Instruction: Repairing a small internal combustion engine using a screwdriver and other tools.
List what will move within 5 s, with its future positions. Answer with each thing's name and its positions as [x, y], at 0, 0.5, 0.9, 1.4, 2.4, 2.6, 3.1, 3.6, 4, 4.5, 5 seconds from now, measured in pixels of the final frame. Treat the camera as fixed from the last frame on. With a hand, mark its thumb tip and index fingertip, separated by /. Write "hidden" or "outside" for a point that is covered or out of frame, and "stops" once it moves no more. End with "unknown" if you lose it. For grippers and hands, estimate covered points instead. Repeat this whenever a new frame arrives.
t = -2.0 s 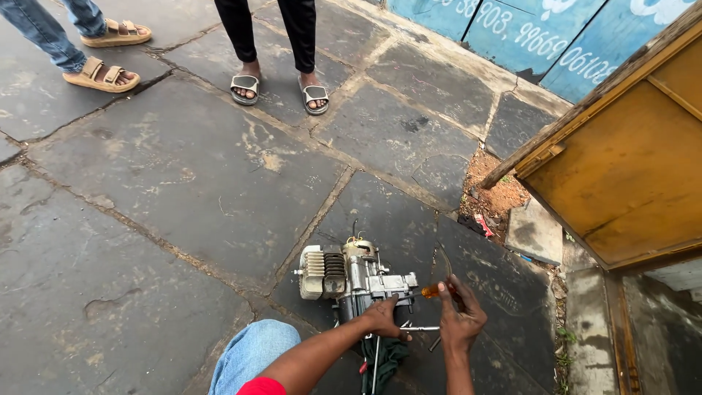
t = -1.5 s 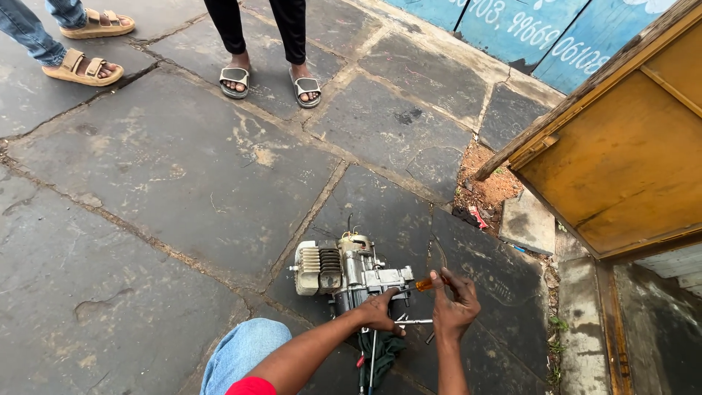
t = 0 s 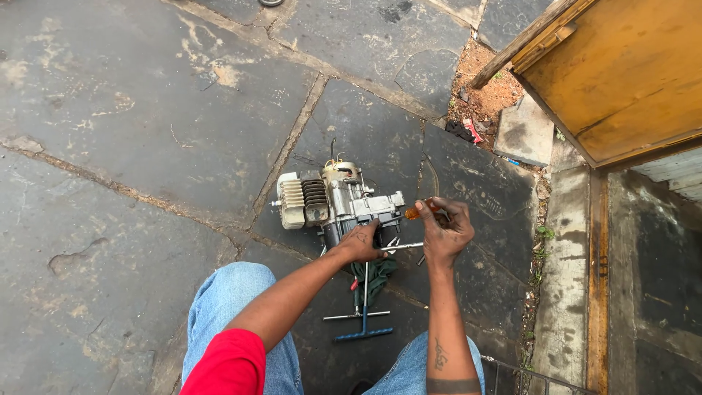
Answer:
left hand: [384, 255]/[376, 220] [383, 256]/[374, 218] [383, 255]/[375, 218] [382, 250]/[375, 219] [377, 243]/[378, 219] [375, 237]/[378, 220] [373, 240]/[376, 221] [376, 246]/[373, 221] stops

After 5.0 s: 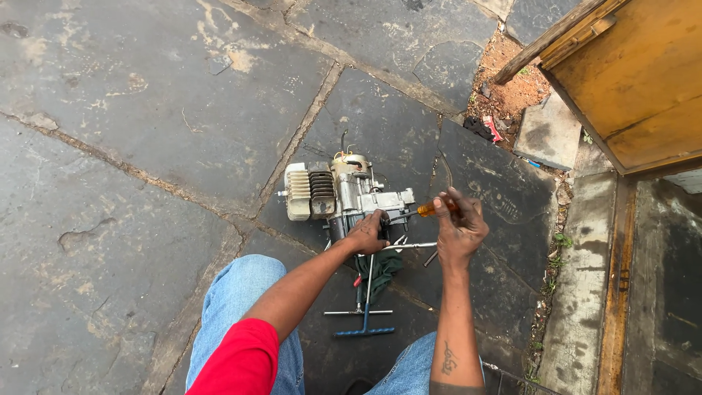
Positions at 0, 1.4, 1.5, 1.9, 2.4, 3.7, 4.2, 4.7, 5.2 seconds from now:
screwdriver with amber handle: [421, 210] [420, 208] [419, 208] [429, 206] [429, 210] [453, 216] [451, 216] [450, 223] [450, 224]
left hand: [387, 245]/[385, 217] [387, 235]/[391, 217] [388, 238]/[391, 217] [388, 232]/[395, 214] [389, 226]/[391, 218] [391, 226]/[383, 213] [390, 225]/[380, 219] [394, 223]/[383, 220] [388, 226]/[383, 217]
right hand: [438, 203]/[449, 192] [424, 202]/[441, 187] [424, 201]/[441, 186] [450, 199]/[465, 177] [444, 205]/[453, 192] [477, 215]/[496, 208] [476, 219]/[493, 215] [477, 227]/[489, 228] [477, 227]/[487, 226]

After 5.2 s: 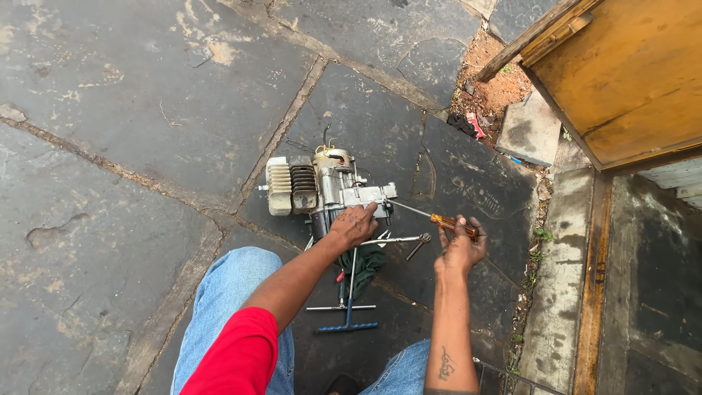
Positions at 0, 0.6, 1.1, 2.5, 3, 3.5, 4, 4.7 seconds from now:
screwdriver with amber handle: [435, 218] [439, 216] [440, 216] [430, 218] [424, 229] [421, 227] [421, 228] [425, 250]
left hand: [374, 220]/[369, 211] [379, 215]/[364, 219] [374, 215]/[367, 212] [373, 212]/[364, 215] [376, 214]/[362, 219] [376, 218]/[369, 214] [379, 210]/[367, 219] [378, 185]/[389, 185]
right hand: [461, 221]/[471, 220] [464, 219]/[471, 218] [470, 217]/[477, 216] [456, 205]/[466, 198] [447, 207]/[454, 200] [442, 204]/[449, 198] [437, 204]/[443, 198] [443, 209]/[443, 210]

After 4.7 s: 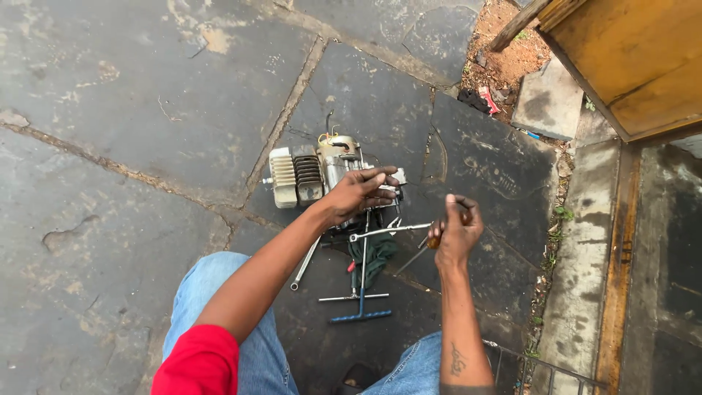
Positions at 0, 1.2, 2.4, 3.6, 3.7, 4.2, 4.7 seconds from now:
screwdriver with amber handle: [432, 242] [396, 223] hidden hidden hidden hidden [435, 199]
left hand: [381, 174]/[394, 172] [384, 198]/[392, 188] [350, 219]/[358, 214] [359, 230]/[378, 198] stops
right hand: [452, 199]/[452, 199] [398, 196]/[403, 191] [384, 204]/[388, 195] [380, 204]/[387, 200] [380, 207]/[385, 194] [393, 206]/[408, 194] [460, 186]/[486, 174]

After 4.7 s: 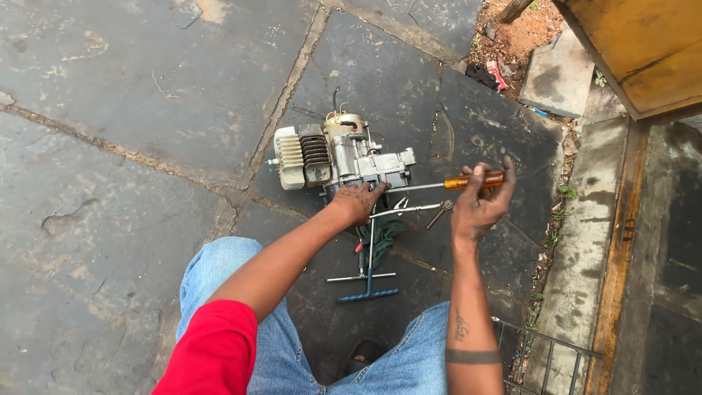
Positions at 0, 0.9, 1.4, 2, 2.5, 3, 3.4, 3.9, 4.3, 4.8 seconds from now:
screwdriver with amber handle: [450, 183] [425, 173] [416, 171] [419, 167] [419, 166] [421, 165] [415, 164] [414, 162] [420, 165] [412, 162]
left hand: [364, 216]/[383, 181] [366, 217]/[383, 177] [410, 179]/[414, 169] [413, 174]/[415, 160] [419, 182]/[419, 162] [413, 171]/[419, 144] [419, 177]/[415, 155] [408, 170]/[418, 154] [416, 179]/[418, 159] [415, 183]/[418, 153]
right hand: [476, 171]/[503, 158] [431, 171]/[451, 145] [423, 165]/[438, 142] [440, 168]/[455, 140] [423, 169]/[449, 147] [427, 166]/[443, 149] [425, 164]/[437, 144] [428, 163]/[441, 138] [418, 163]/[444, 141] [419, 161]/[438, 139]

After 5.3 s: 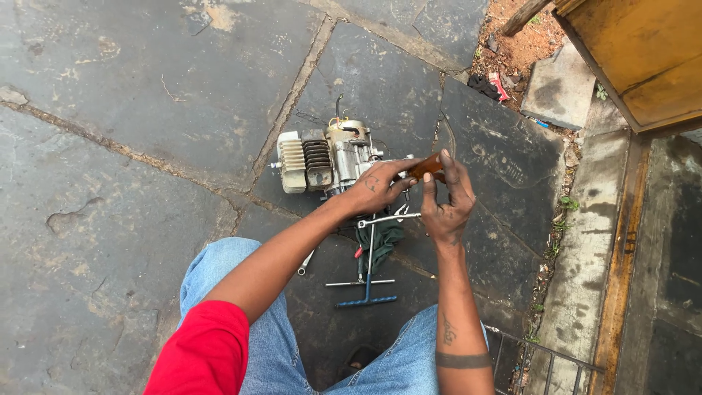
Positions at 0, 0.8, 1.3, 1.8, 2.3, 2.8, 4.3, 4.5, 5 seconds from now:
screwdriver with amber handle: [415, 171] [418, 173] [417, 177] [419, 175] [418, 177] [414, 179] [405, 183] stops
left hand: [415, 184]/[425, 161] [416, 187]/[421, 164] [419, 198]/[423, 166] [417, 186]/[422, 165] [415, 189]/[425, 164] [416, 191]/[426, 168] [411, 199]/[415, 166] [407, 194]/[409, 168] [412, 196]/[417, 171]
right hand: [429, 173]/[443, 150] [422, 174]/[437, 153] [426, 177]/[441, 155] [427, 177]/[441, 155] [424, 179]/[438, 156] [426, 182]/[441, 160] [417, 181]/[433, 164] [410, 183]/[425, 167] [413, 183]/[436, 175]

